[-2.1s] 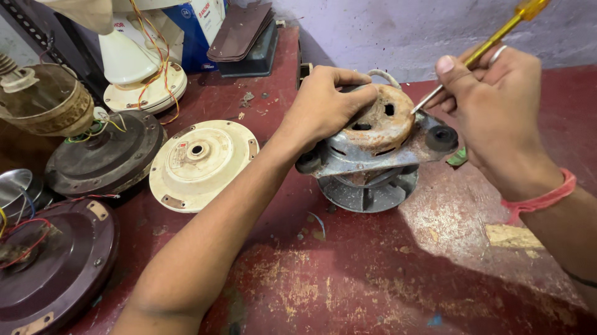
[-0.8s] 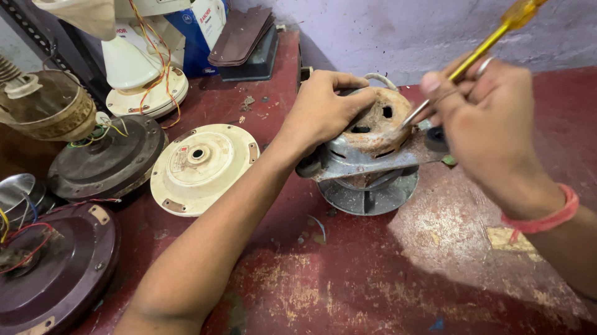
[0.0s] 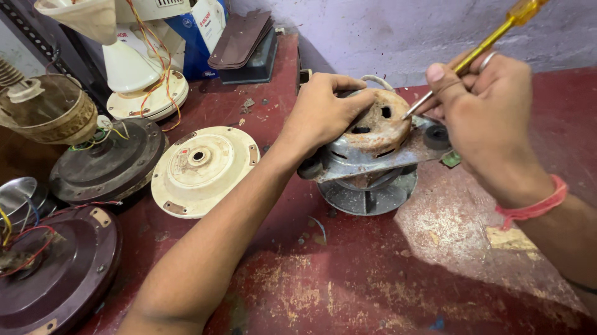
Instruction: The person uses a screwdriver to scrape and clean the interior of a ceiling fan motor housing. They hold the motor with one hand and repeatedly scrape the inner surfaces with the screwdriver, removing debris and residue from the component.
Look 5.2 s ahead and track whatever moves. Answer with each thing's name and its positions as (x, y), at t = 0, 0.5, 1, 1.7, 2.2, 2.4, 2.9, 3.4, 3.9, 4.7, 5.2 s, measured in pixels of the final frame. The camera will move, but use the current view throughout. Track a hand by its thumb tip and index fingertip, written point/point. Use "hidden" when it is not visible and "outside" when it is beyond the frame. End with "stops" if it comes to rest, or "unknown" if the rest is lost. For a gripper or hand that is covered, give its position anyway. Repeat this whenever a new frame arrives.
yellow-handled screwdriver: (515, 19) (503, 20) (497, 30) (501, 22) (494, 35) (488, 22) (499, 21) (480, 38) (510, 37) (484, 72) (505, 60)
right hand: (433, 70)/(431, 95) (423, 77)/(433, 108) (418, 77)/(420, 101) (427, 79)/(427, 102) (413, 80)/(411, 98) (420, 84)/(416, 100) (433, 87)/(428, 87) (414, 105)/(410, 105) (436, 91)/(433, 87) (402, 128)/(400, 120) (415, 115)/(415, 116)

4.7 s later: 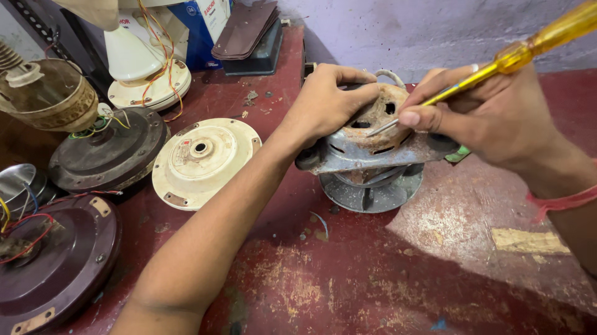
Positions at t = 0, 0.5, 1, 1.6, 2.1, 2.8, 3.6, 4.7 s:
yellow-handled screwdriver: (504, 62) (527, 50) (539, 58) (486, 88) (532, 23) (547, 30) (506, 67) (493, 87)
rusty metal motor with mounting bracket: (373, 148) (375, 147) (375, 146) (374, 146) (372, 135) (362, 133) (363, 139) (361, 140)
left hand: (377, 90)/(372, 83) (378, 89)/(374, 85) (377, 88)/(371, 82) (377, 86)/(371, 79) (363, 77)/(356, 81) (364, 68)/(358, 74) (357, 63)/(350, 90) (356, 70)/(355, 83)
right hand: (413, 120)/(411, 112) (427, 107)/(427, 108) (424, 106)/(425, 105) (386, 123)/(388, 115) (428, 75)/(424, 88) (461, 39)/(452, 60) (411, 95)/(431, 125) (402, 105)/(410, 110)

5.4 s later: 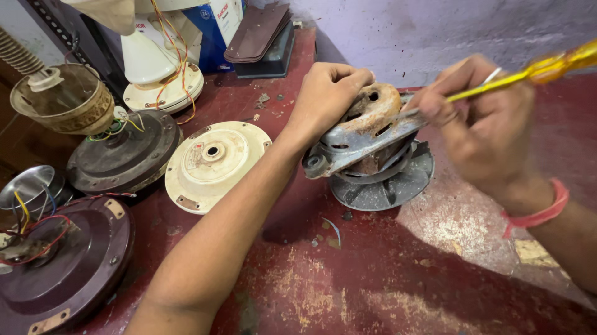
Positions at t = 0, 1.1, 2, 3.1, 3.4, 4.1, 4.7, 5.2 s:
yellow-handled screwdriver: (537, 72) (534, 66) (498, 37) (496, 106) (504, 99) (496, 104) (514, 91) (508, 94)
rusty metal motor with mounting bracket: (373, 144) (372, 144) (371, 145) (364, 148) stops
right hand: (427, 86)/(434, 100) (422, 99)/(434, 105) (396, 99)/(405, 98) (397, 125)/(408, 118) (394, 121)/(410, 115) (393, 123)/(409, 115) (401, 112)/(413, 109) (403, 113)/(416, 110)

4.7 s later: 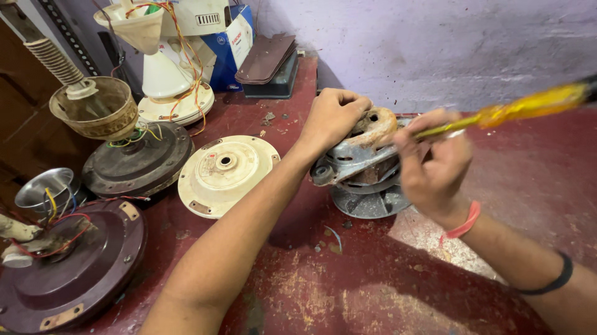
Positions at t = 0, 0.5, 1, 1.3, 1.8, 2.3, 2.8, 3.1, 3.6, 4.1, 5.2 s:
yellow-handled screwdriver: (487, 117) (483, 120) (484, 126) (487, 117) (471, 135) (473, 139) (471, 138) (474, 138) (481, 138) (480, 141) (492, 120)
right hand: (400, 130)/(410, 128) (402, 131)/(412, 128) (404, 125)/(420, 124) (401, 127)/(411, 126) (392, 138)/(404, 134) (389, 141)/(404, 139) (390, 137)/(404, 135) (393, 140)/(404, 138) (395, 135)/(411, 132) (394, 139)/(411, 138) (405, 125)/(418, 129)

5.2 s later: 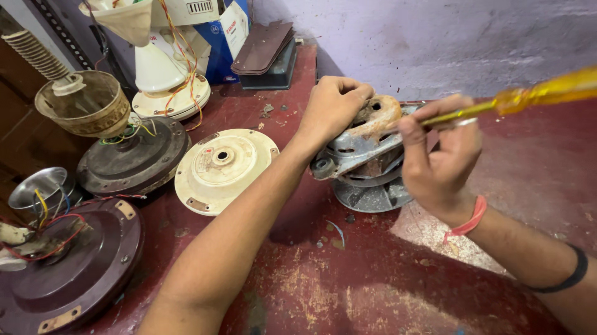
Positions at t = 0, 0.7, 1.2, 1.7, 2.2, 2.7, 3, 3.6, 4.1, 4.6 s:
yellow-handled screwdriver: (504, 102) (497, 123) (461, 159) (422, 237) (423, 225) (433, 228) (426, 229) stops
right hand: (409, 112)/(422, 115) (395, 120)/(412, 119) (375, 141)/(393, 141) (377, 164)/(380, 175) (377, 154)/(381, 162) (377, 160)/(383, 170) (374, 158)/(381, 169) (376, 155)/(383, 164) (378, 156)/(385, 164) (372, 154)/(381, 162)

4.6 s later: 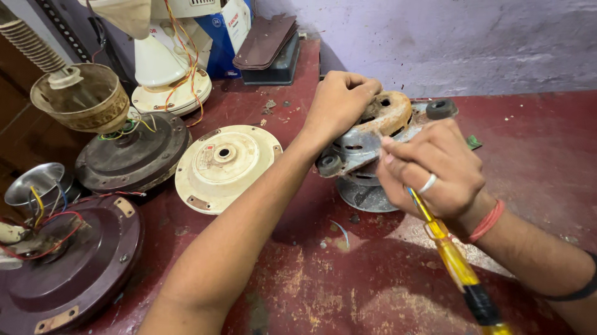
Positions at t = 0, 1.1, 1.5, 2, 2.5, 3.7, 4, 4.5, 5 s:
yellow-handled screwdriver: (436, 229) (473, 212) (457, 226) (456, 226) (523, 151) outside outside outside (537, 15)
right hand: (380, 152)/(390, 161) (398, 140)/(409, 153) (389, 152)/(398, 166) (387, 154)/(395, 163) (489, 55)/(494, 67) outside outside (446, 53)/(433, 59) (463, 51)/(445, 69)

